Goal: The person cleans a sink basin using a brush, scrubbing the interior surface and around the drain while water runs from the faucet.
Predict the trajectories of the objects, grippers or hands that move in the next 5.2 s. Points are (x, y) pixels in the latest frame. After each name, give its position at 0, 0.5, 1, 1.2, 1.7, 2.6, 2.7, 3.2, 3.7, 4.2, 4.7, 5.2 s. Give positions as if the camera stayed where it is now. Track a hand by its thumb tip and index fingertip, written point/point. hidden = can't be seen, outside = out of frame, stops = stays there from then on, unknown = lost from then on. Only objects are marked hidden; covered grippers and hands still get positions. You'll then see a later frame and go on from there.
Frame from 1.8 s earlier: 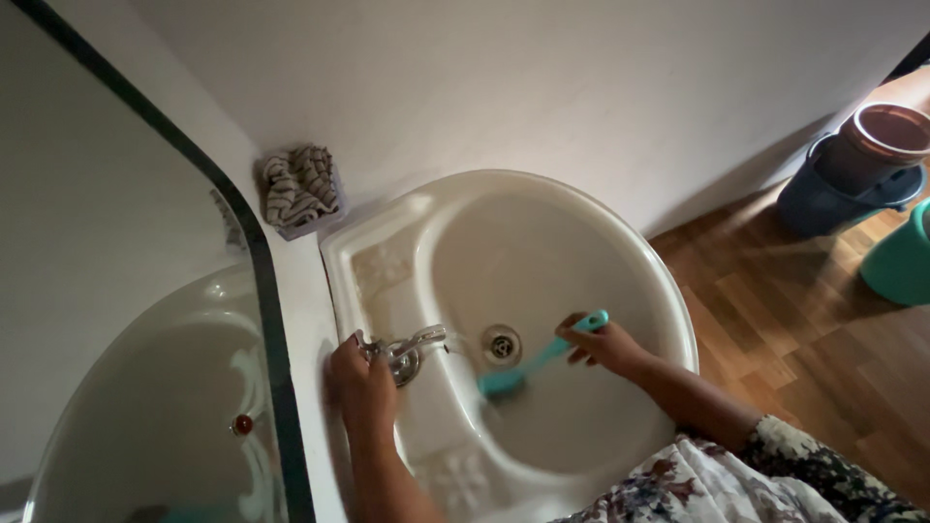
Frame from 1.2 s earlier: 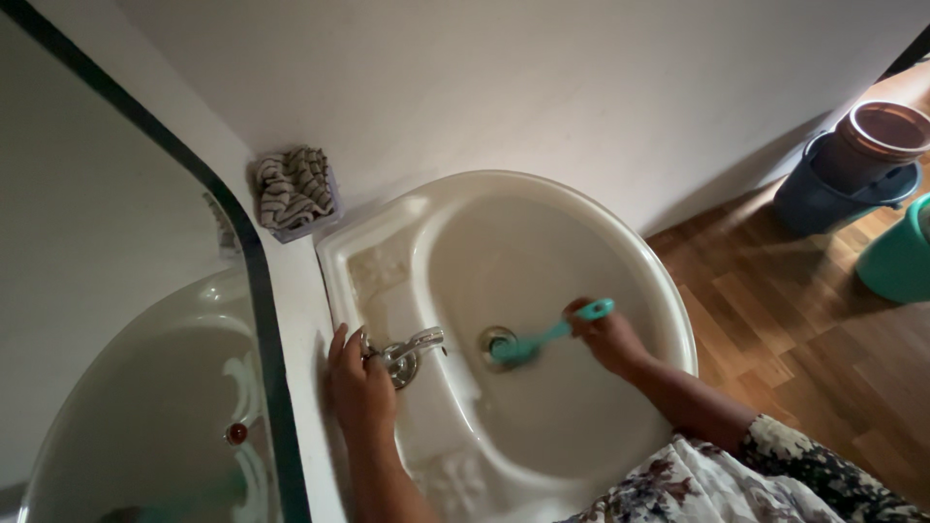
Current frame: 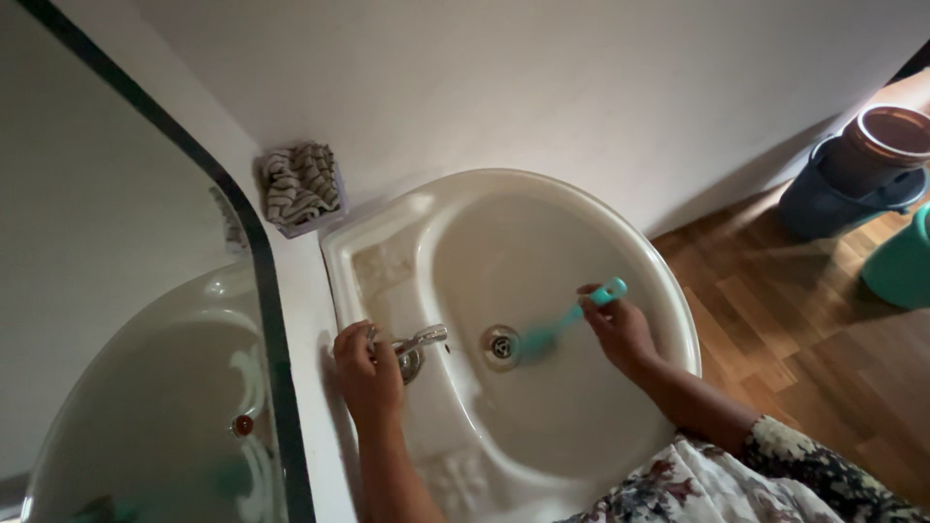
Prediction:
teal scrub brush: (570, 317) (559, 301) (560, 303) (531, 354) (534, 346) (540, 342) (537, 346) (540, 341) (555, 323) (545, 344) stops
right hand: (582, 308)/(580, 301) (569, 318)/(575, 307) (570, 323)/(568, 313) (553, 363)/(546, 355) (554, 353)/(548, 345) (560, 344)/(555, 336) (558, 351)/(552, 343) (562, 343)/(557, 337) (570, 327)/(567, 321) (564, 331)/(560, 325) stops

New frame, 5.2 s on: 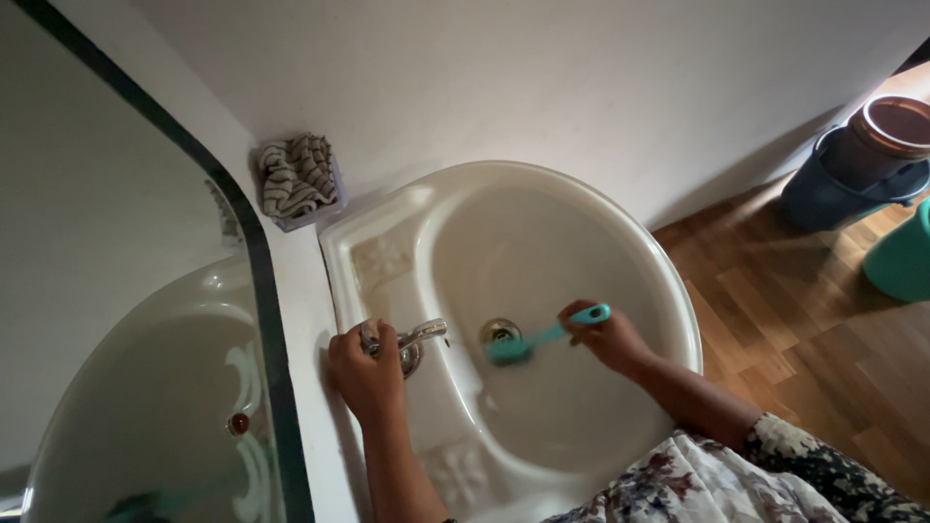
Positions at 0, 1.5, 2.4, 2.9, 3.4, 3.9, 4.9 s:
teal scrub brush: (548, 334) (559, 313) (558, 307) (558, 309) (549, 322) (538, 340) (559, 331)
left hand: (382, 325)/(373, 333) (374, 333)/(365, 318) (462, 342)/(480, 362) (418, 312)/(452, 331) (395, 321)/(421, 307) (412, 313)/(449, 304) (440, 323)/(440, 313)
right hand: (567, 324)/(563, 321) (574, 311)/(575, 306) (574, 307)/(573, 300) (574, 314)/(572, 307) (568, 319)/(566, 314) (561, 323)/(557, 320) (576, 313)/(575, 310)

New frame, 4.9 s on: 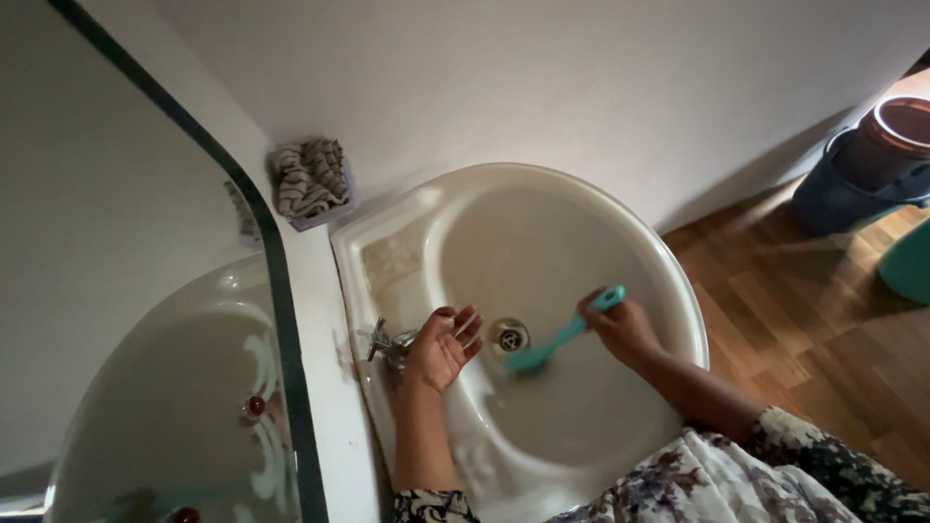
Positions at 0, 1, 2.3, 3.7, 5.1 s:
teal scrub brush: (567, 333) (572, 313) (584, 347) (565, 363) (545, 307)
right hand: (584, 315)/(582, 312) (587, 304)/(589, 297) (593, 301)/(593, 313) (589, 328)/(576, 326) (558, 283)/(549, 286)

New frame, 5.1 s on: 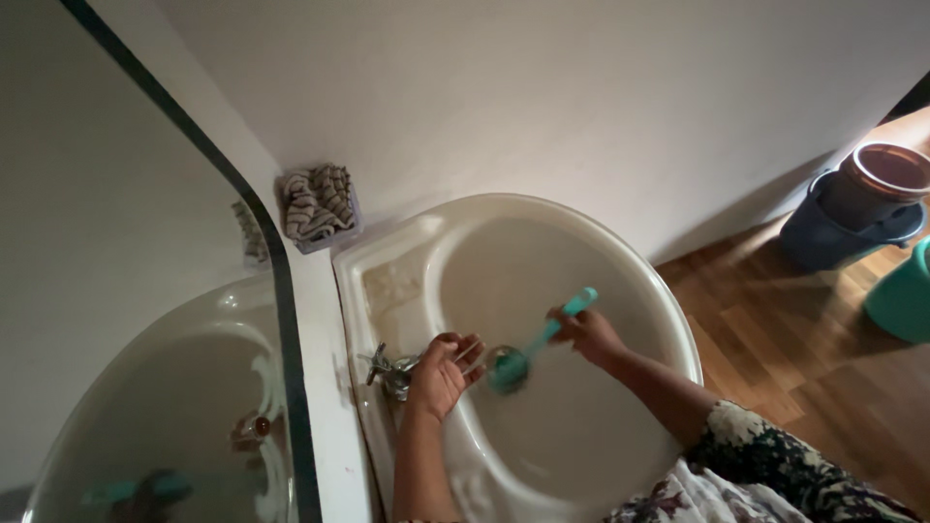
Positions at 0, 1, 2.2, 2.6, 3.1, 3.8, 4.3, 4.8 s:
teal scrub brush: (545, 336) (540, 311) (528, 316) (503, 289) (513, 297) (510, 303) (524, 298) (534, 303)
right hand: (558, 312)/(549, 315) (557, 303)/(546, 299) (562, 389)/(541, 361) (555, 329)/(551, 316) (553, 327)/(548, 327) (557, 327)/(555, 329) (566, 325)/(566, 326) (593, 345)/(593, 329)

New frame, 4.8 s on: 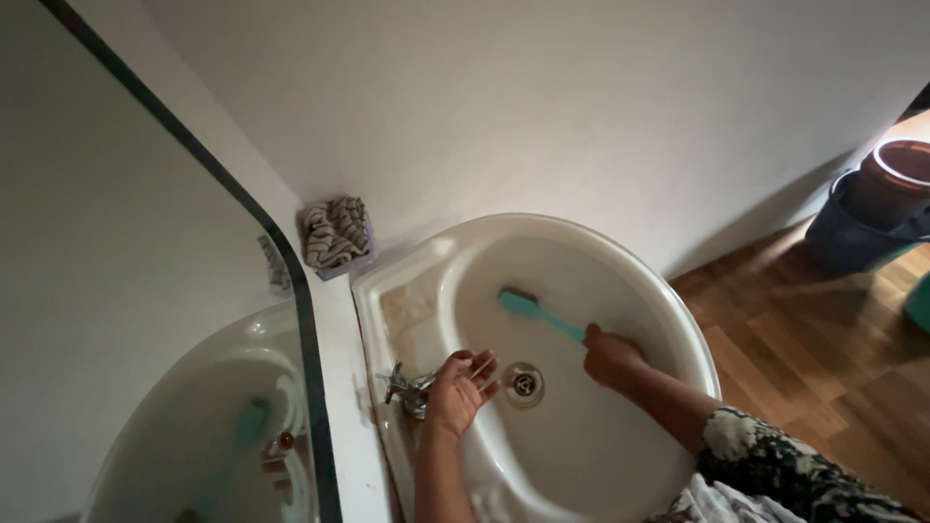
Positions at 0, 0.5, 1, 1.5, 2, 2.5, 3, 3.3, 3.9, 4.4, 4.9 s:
teal scrub brush: (548, 317) (548, 328) (549, 344) (550, 383) (603, 434) (574, 432) (608, 434) (519, 348) (528, 389) (651, 332) (675, 303)
left hand: (464, 362)/(466, 357) (462, 362)/(466, 356) (460, 369)/(461, 363) (452, 370)/(457, 360) (453, 381)/(450, 372) (613, 506)/(603, 505) (611, 515)/(603, 517) (616, 518)/(606, 521) (616, 518)/(600, 520) (605, 490)/(604, 505) (656, 415)/(650, 444)
right hand: (609, 357)/(609, 341) (618, 375)/(603, 364) (596, 385)/(610, 382) (592, 383)/(614, 393) (626, 397)/(625, 392) (615, 416)/(589, 408) (619, 426)/(613, 418) (569, 385)/(545, 363) (561, 394)/(542, 380) (713, 351)/(682, 339) (740, 329)/(737, 328)

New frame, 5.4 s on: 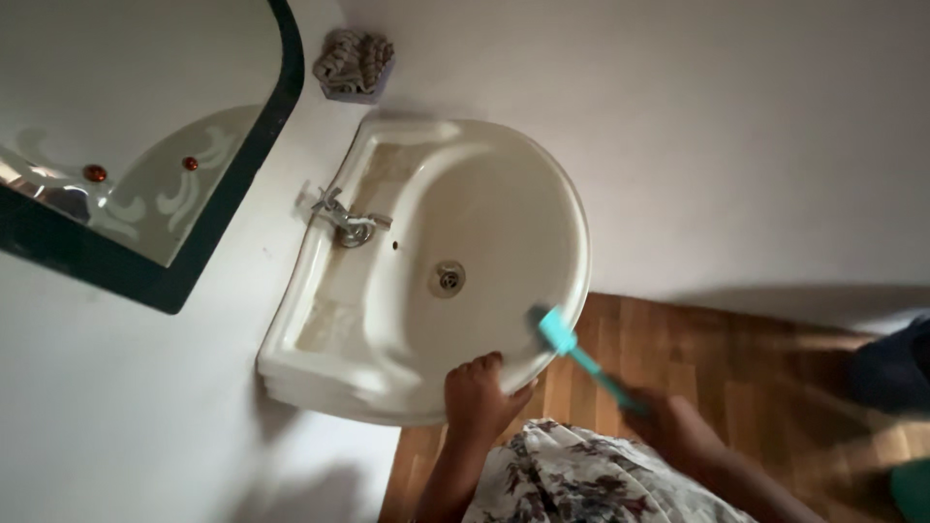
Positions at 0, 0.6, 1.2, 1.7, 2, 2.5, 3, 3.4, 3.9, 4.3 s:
teal scrub brush: (589, 363) (595, 354) (573, 375) (593, 386) (624, 296) (606, 317) (594, 320) (623, 302) (602, 308) (621, 303)
right hand: (627, 420)/(620, 384) (608, 424)/(609, 414) (635, 398)/(625, 383) (645, 388)/(628, 376) (665, 344)/(655, 328) (651, 372)/(629, 340) (657, 373)/(656, 354) (668, 355)/(640, 320) (667, 356)/(638, 327) (651, 350)/(640, 324)

